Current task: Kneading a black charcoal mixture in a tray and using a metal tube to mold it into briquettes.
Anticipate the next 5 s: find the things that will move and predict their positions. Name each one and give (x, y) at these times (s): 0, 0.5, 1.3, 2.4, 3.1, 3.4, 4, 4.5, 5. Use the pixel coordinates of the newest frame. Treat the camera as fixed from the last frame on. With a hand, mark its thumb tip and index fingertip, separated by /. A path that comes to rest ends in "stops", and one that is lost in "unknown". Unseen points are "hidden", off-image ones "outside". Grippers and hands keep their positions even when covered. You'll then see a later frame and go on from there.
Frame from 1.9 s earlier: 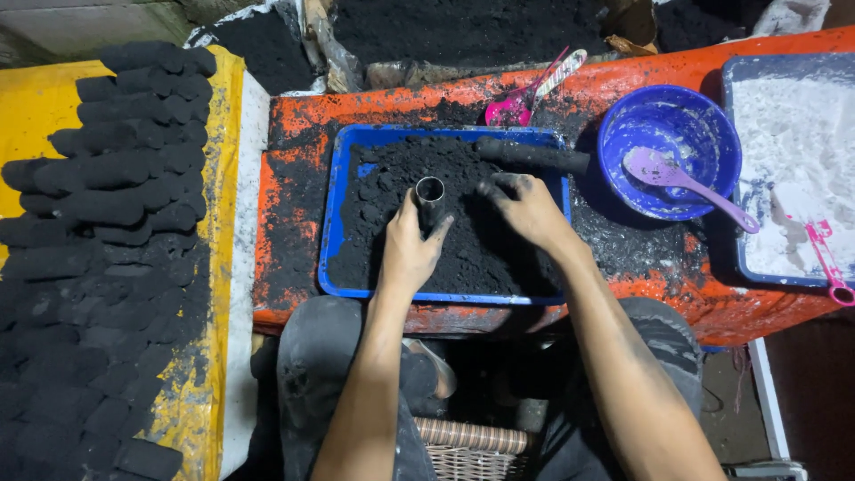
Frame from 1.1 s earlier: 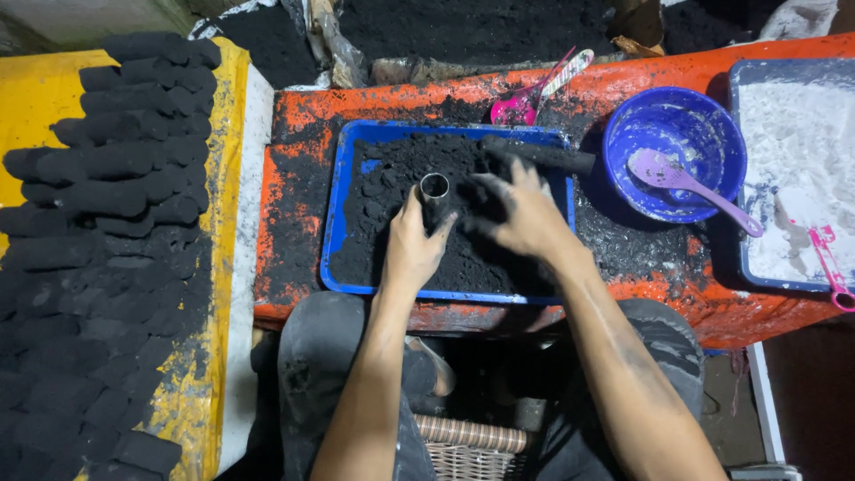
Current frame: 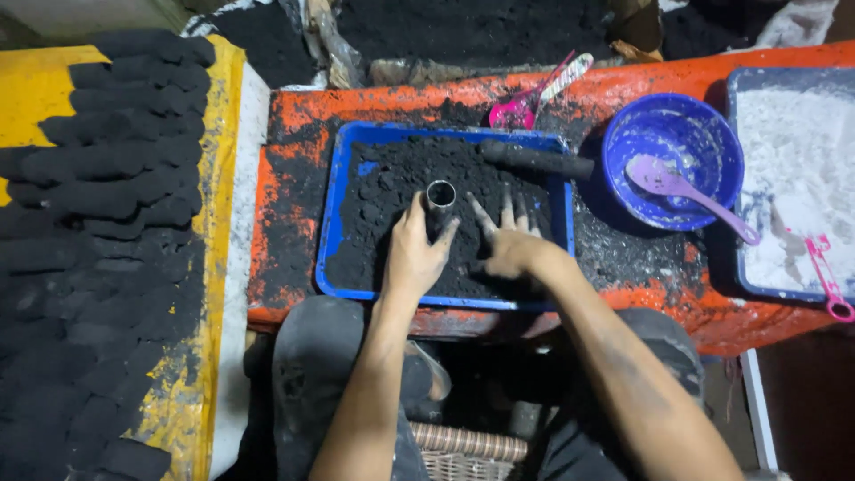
right hand: (473, 276)/(470, 214) (499, 228)/(489, 202) (490, 208)/(486, 178) (479, 252)/(459, 211) (476, 185)/(480, 199) (490, 200)/(492, 191) (490, 256)/(493, 239) (488, 219)/(482, 195) (521, 289)/(492, 237)

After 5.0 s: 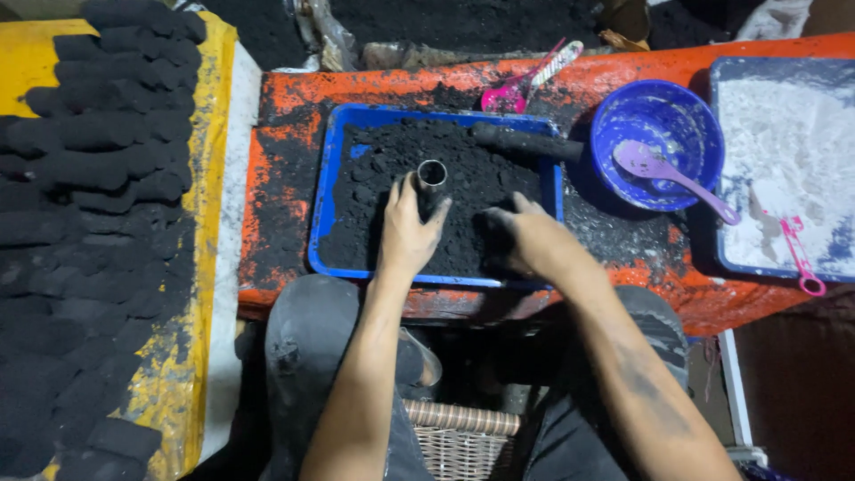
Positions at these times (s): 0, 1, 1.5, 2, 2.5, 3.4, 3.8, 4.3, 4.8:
left hand: (447, 200)/(417, 170) (449, 206)/(428, 173) (444, 202)/(419, 174) (446, 204)/(418, 178) (444, 201)/(417, 175) (433, 217)/(412, 181) (410, 225)/(385, 187) (416, 236)/(378, 201) (393, 239)/(369, 208)
right hand: (510, 266)/(481, 215) (486, 82)/(457, 108) (472, 188)/(471, 153) (460, 227)/(461, 191) (506, 88)/(483, 116) (476, 148)/(472, 149) (488, 208)/(495, 184) (476, 242)/(473, 193) (461, 234)/(469, 199)

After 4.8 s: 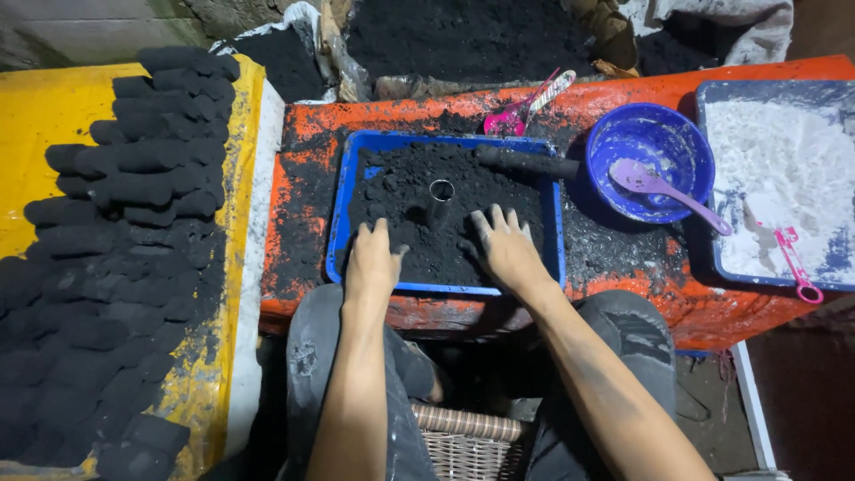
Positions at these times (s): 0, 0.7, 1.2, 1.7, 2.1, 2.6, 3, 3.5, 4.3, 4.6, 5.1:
left hand: (403, 250)/(382, 222) (425, 239)/(392, 206) (401, 208)/(397, 215) (364, 157)/(384, 183) (391, 139)/(408, 146) (422, 144)/(424, 127) (411, 158)/(411, 139) (422, 229)/(410, 200) (423, 261)/(405, 212) (410, 225)/(403, 222) (393, 179)/(407, 193)
right hand: (466, 245)/(473, 214) (488, 176)/(494, 176) (514, 173)/(491, 183) (504, 147)/(487, 149) (504, 121)/(469, 134) (494, 136)/(475, 145) (476, 145)/(474, 143) (474, 241)/(465, 190) (477, 269)/(470, 220) (482, 236)/(481, 207) (497, 170)/(481, 188)

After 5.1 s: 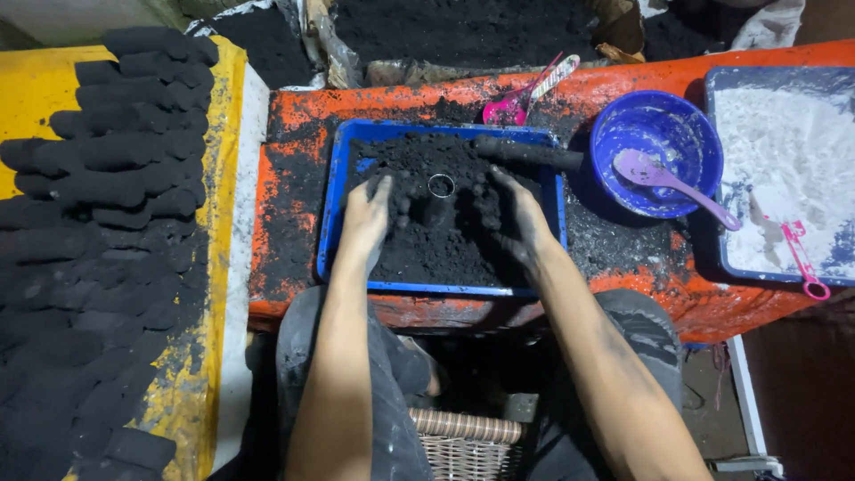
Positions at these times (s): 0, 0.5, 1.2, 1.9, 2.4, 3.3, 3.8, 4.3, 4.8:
left hand: (388, 175)/(403, 189) (386, 166)/(403, 187) (372, 152)/(390, 191) (407, 153)/(420, 150) (425, 157)/(423, 134) (420, 245)/(395, 200) (421, 246)/(405, 204) (391, 188)/(400, 211) (375, 179)/(391, 160)
right hand: (500, 166)/(482, 183) (500, 162)/(485, 177) (512, 144)/(512, 178) (502, 116)/(457, 121) (485, 151)/(472, 139) (475, 252)/(471, 193) (469, 249)/(457, 206) (469, 216)/(468, 208) (489, 164)/(481, 176)

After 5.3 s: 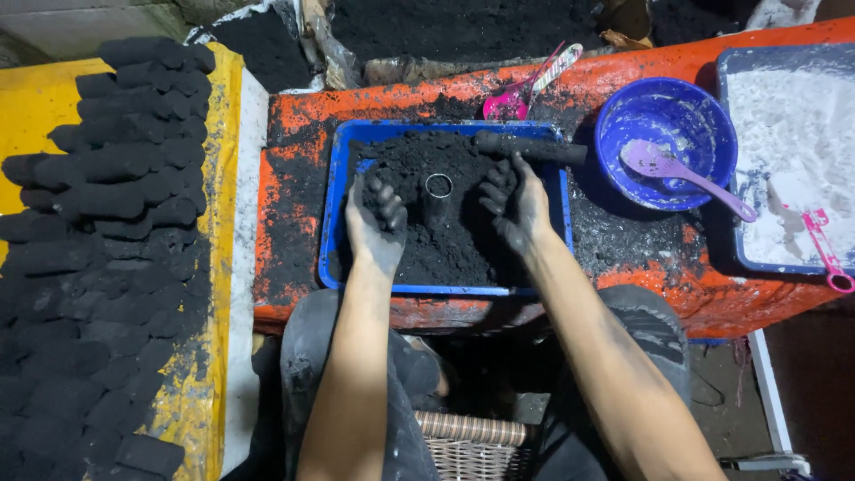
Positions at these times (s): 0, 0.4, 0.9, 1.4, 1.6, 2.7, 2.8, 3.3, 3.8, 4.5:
left hand: (359, 173)/(372, 191) (347, 140)/(385, 116) (366, 139)/(400, 116) (422, 144)/(416, 125) (446, 168)/(436, 129) (438, 217)/(425, 163) (437, 217)/(424, 165) (439, 223)/(439, 176) (442, 217)/(438, 182) (417, 229)/(417, 177)
right hand: (513, 149)/(503, 169) (494, 108)/(451, 117) (500, 125)/(477, 132) (467, 154)/(463, 147) (466, 153)/(462, 144) (468, 215)/(439, 174) (468, 219)/(437, 182) (469, 228)/(453, 200) (470, 221)/(467, 201) (451, 206)/(448, 193)

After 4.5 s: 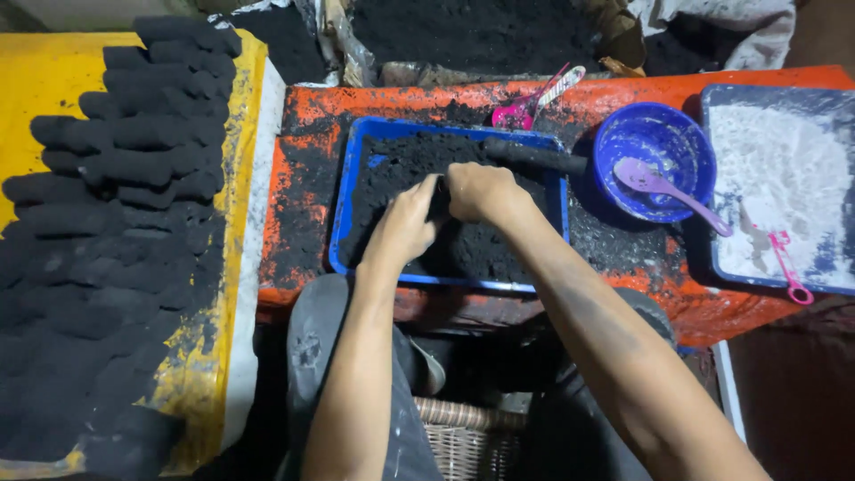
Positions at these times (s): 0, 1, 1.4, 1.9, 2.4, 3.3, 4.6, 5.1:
left hand: (431, 222)/(435, 173) (444, 212)/(432, 182) (442, 217)/(437, 181) (441, 217)/(434, 182) (444, 214)/(436, 182) (445, 217)/(434, 182) (447, 213)/(438, 182) (434, 217)/(429, 183)
right hand: (464, 202)/(460, 191) (497, 213)/(496, 194) (461, 194)/(442, 172) (463, 194)/(456, 181) (463, 184)/(464, 177) (442, 176)/(449, 166) (504, 159)/(492, 165) (436, 144)/(435, 137)

